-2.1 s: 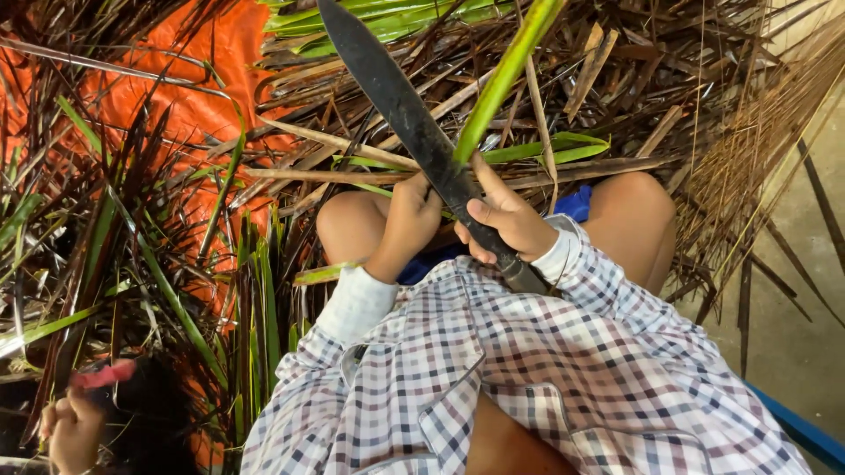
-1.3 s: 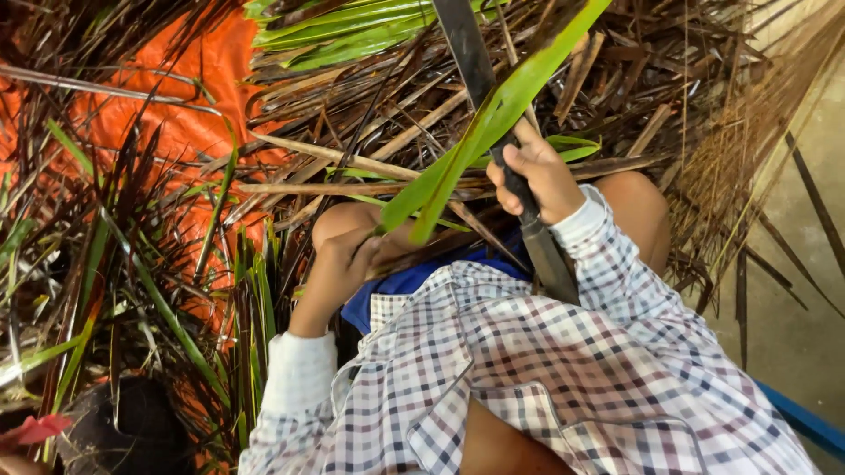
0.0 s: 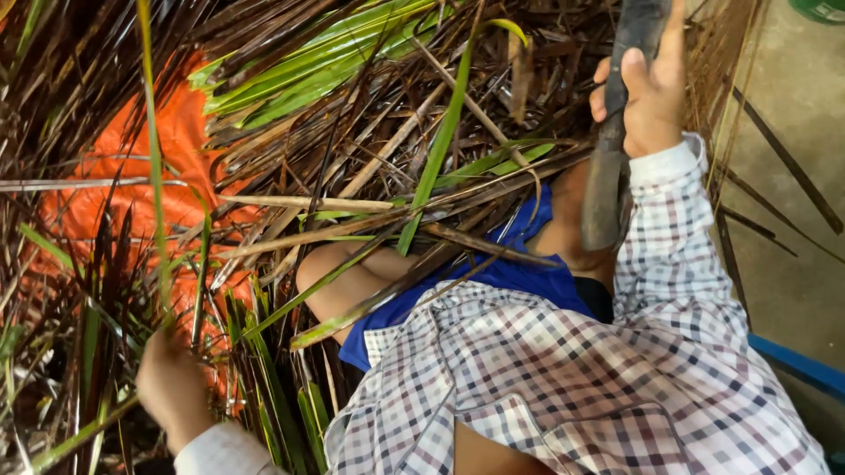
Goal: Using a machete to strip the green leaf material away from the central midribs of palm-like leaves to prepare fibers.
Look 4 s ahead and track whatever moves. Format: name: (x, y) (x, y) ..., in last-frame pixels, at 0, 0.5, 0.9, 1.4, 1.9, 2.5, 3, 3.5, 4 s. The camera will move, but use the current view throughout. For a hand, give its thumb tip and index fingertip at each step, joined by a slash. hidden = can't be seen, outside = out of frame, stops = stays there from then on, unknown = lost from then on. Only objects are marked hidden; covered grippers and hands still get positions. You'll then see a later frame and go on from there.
machete with dark blade: (631, 59) (370, 202) (355, 225) (405, 172) (444, 146) (462, 141) (476, 133) (495, 122) (491, 125)
green palm leaf with thin midrib: (154, 145) (397, 98) (412, 140) (432, 134) (438, 151) (426, 165) (411, 179) (379, 216) (178, 182)
left hand: (176, 345)/(179, 329) (372, 218)/(377, 200) (375, 239)/(386, 226) (358, 263)/(364, 246) (327, 293)/(335, 276) (268, 323)/(275, 312) (224, 358)/(239, 348) (175, 419)/(187, 398) (233, 326)/(227, 317)
right hand: (630, 53)/outside (429, 234)/(409, 174) (416, 258)/(388, 212) (437, 210)/(421, 153) (466, 184)/(463, 122) (477, 176)/(476, 110) (490, 168)/(492, 100) (505, 154)/(511, 83) (490, 158)/(489, 100)

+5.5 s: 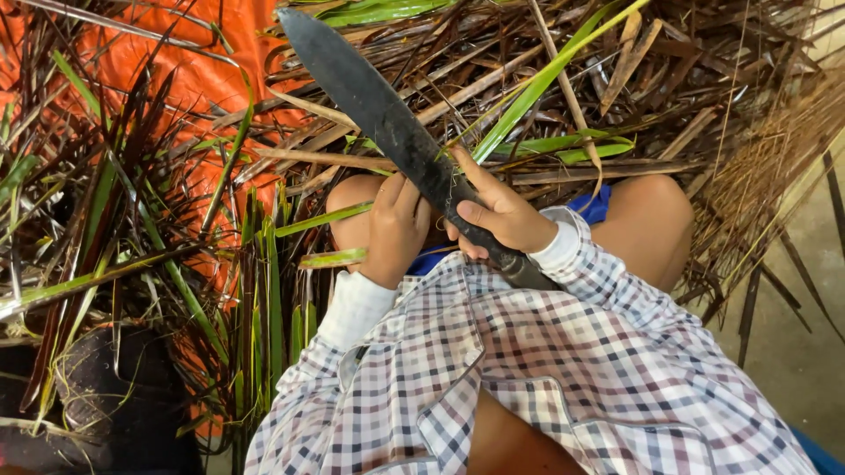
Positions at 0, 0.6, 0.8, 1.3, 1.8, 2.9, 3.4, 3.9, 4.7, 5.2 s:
machete with dark blade: (416, 156) (485, 112) (518, 100) (563, 83) (585, 80) (608, 74) (664, 75) (655, 71) (654, 87) (585, 84)
green palm leaf with thin midrib: (528, 82) (546, 87) (546, 96) (575, 93) (534, 123) (447, 188) (386, 107) (331, 32) (356, 52) (325, 17)
left hand: (419, 187)/(429, 179) (411, 204)/(415, 177) (398, 211)/(401, 187) (364, 225)/(365, 207) (303, 246)/(306, 224) (192, 306)/(185, 294) unknown
right hand: (460, 206)/(448, 149) (505, 166)/(503, 103) (529, 157)/(535, 85) (575, 150)/(588, 69) (598, 143)/(612, 61) (616, 141)/(633, 54) (659, 126)/(700, 34) (643, 128)/(686, 56) (647, 125)/(633, 158) (581, 143)/(573, 158)

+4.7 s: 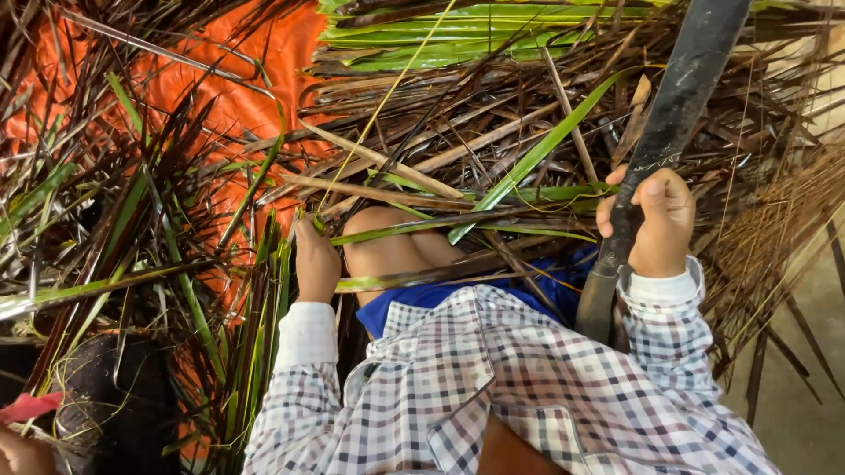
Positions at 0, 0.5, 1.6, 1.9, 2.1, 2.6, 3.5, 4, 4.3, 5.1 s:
machete with dark blade: (660, 145) (598, 138) (559, 164) (610, 159) (658, 162) (705, 163) (653, 170) (648, 154) (632, 152) (467, 215)
green palm leaf with thin midrib: (389, 95) (369, 64) (387, 235) (419, 210) (439, 206) (444, 208) (443, 242) (454, 245) (446, 193) (475, 187)
left hand: (317, 240)/(321, 231) (348, 195)/(348, 184) (480, 214)/(496, 202) (395, 210)/(406, 206) (319, 213)/(329, 213) (169, 229)/(175, 233) (295, 216)/(248, 186) (496, 229)/(503, 218) (453, 193)/(464, 181) (445, 216)/(459, 212)
right hand: (654, 178)/(641, 207) (593, 189)/(585, 202) (562, 204)/(543, 201) (605, 180)/(586, 187) (653, 169)/(630, 177) (700, 171)/(672, 171) (647, 167)/(640, 171) (628, 157)/(618, 159) (618, 169)/(687, 137) (502, 246)/(502, 187)

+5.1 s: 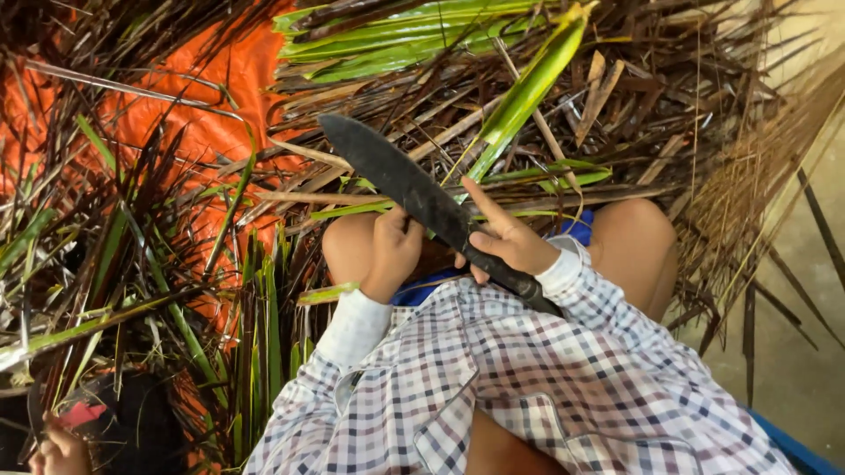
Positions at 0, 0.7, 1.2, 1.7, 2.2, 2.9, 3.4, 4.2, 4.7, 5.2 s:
machete with dark blade: (436, 211) (500, 146) (503, 149) (444, 194) (565, 129) (414, 203) (412, 204) (448, 168) (473, 145) (507, 133)
green palm leaf with thin midrib: (442, 182) (411, 227) (371, 220) (410, 203) (393, 196) (420, 193) (420, 198) (421, 202) (431, 205) (439, 202)
left hand: (417, 214)/(430, 209) (396, 238)/(407, 236) (355, 238)/(369, 236) (381, 232)/(396, 228) (350, 245)/(364, 244) (374, 236)/(386, 236) (380, 235)/(389, 248) (378, 241)/(389, 240) (373, 250)/(386, 247) (366, 257)/(380, 253)
right hand: (473, 237)/(467, 178) (524, 182)/(510, 170) (526, 189)/(514, 176) (481, 219)/(460, 210) (565, 154)/(558, 144) (464, 235)/(441, 179) (464, 233)/(442, 175) (492, 215)/(476, 152) (511, 202)/(499, 137) (532, 188)/(526, 122)

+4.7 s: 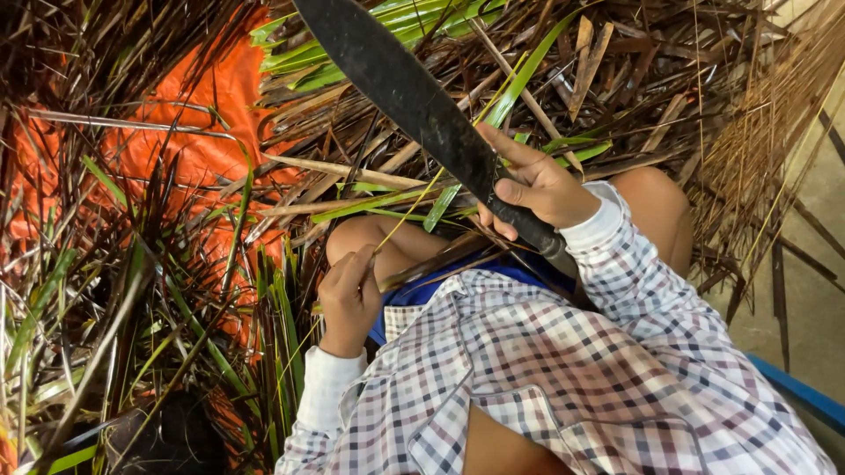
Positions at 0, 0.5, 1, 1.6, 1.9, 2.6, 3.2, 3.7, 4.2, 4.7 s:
machete with dark blade: (446, 139) (483, 121) (426, 180) (427, 167) (434, 157) (410, 190) (502, 133) (534, 160) (528, 202) (528, 202)
green palm leaf with thin midrib: (416, 205) (423, 200) (414, 210) (416, 204) (419, 209) (411, 216) (389, 221) (342, 256) (348, 294) (487, 212)
left hand: (365, 256)/(378, 251) (361, 263)/(374, 257) (366, 258)/(380, 252) (371, 255)/(385, 248) (373, 260)/(387, 253) (374, 259)/(387, 254) (354, 255)/(363, 246) (326, 273)/(329, 263) (417, 242)/(415, 246) (412, 237)/(415, 249)
right hand: (495, 192)/(474, 126) (515, 175)/(501, 107) (473, 222)/(445, 162) (475, 212)/(448, 154) (487, 204)/(464, 142) (470, 225)/(438, 171) (522, 160)/(526, 87) (536, 153)/(569, 108) (547, 172)/(558, 152) (641, 156)/(626, 156)

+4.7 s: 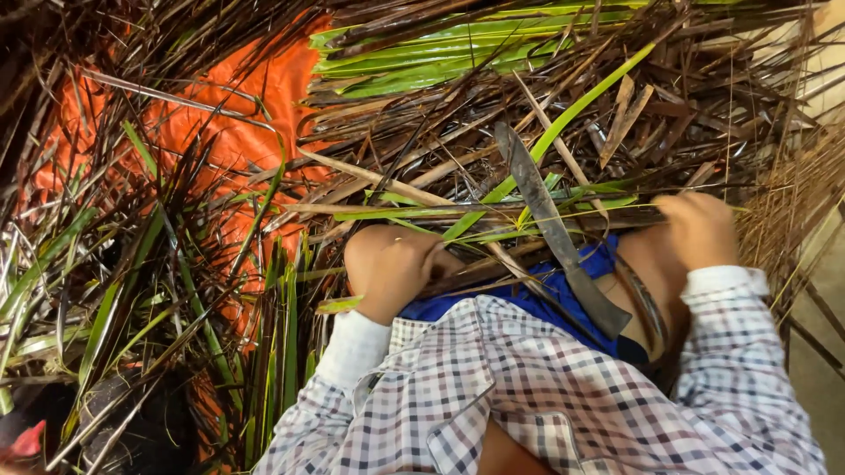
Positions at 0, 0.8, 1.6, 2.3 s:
green palm leaf with thin midrib: (508, 237) (809, 268) (830, 228) (820, 229)
left hand: (440, 246)/(439, 258) (397, 237)/(385, 254) (410, 256)/(413, 222) (411, 268)/(416, 238)
right hand: (667, 209)/(653, 207) (774, 327)/(776, 315) (744, 330)/(755, 321) (757, 333)/(754, 327)

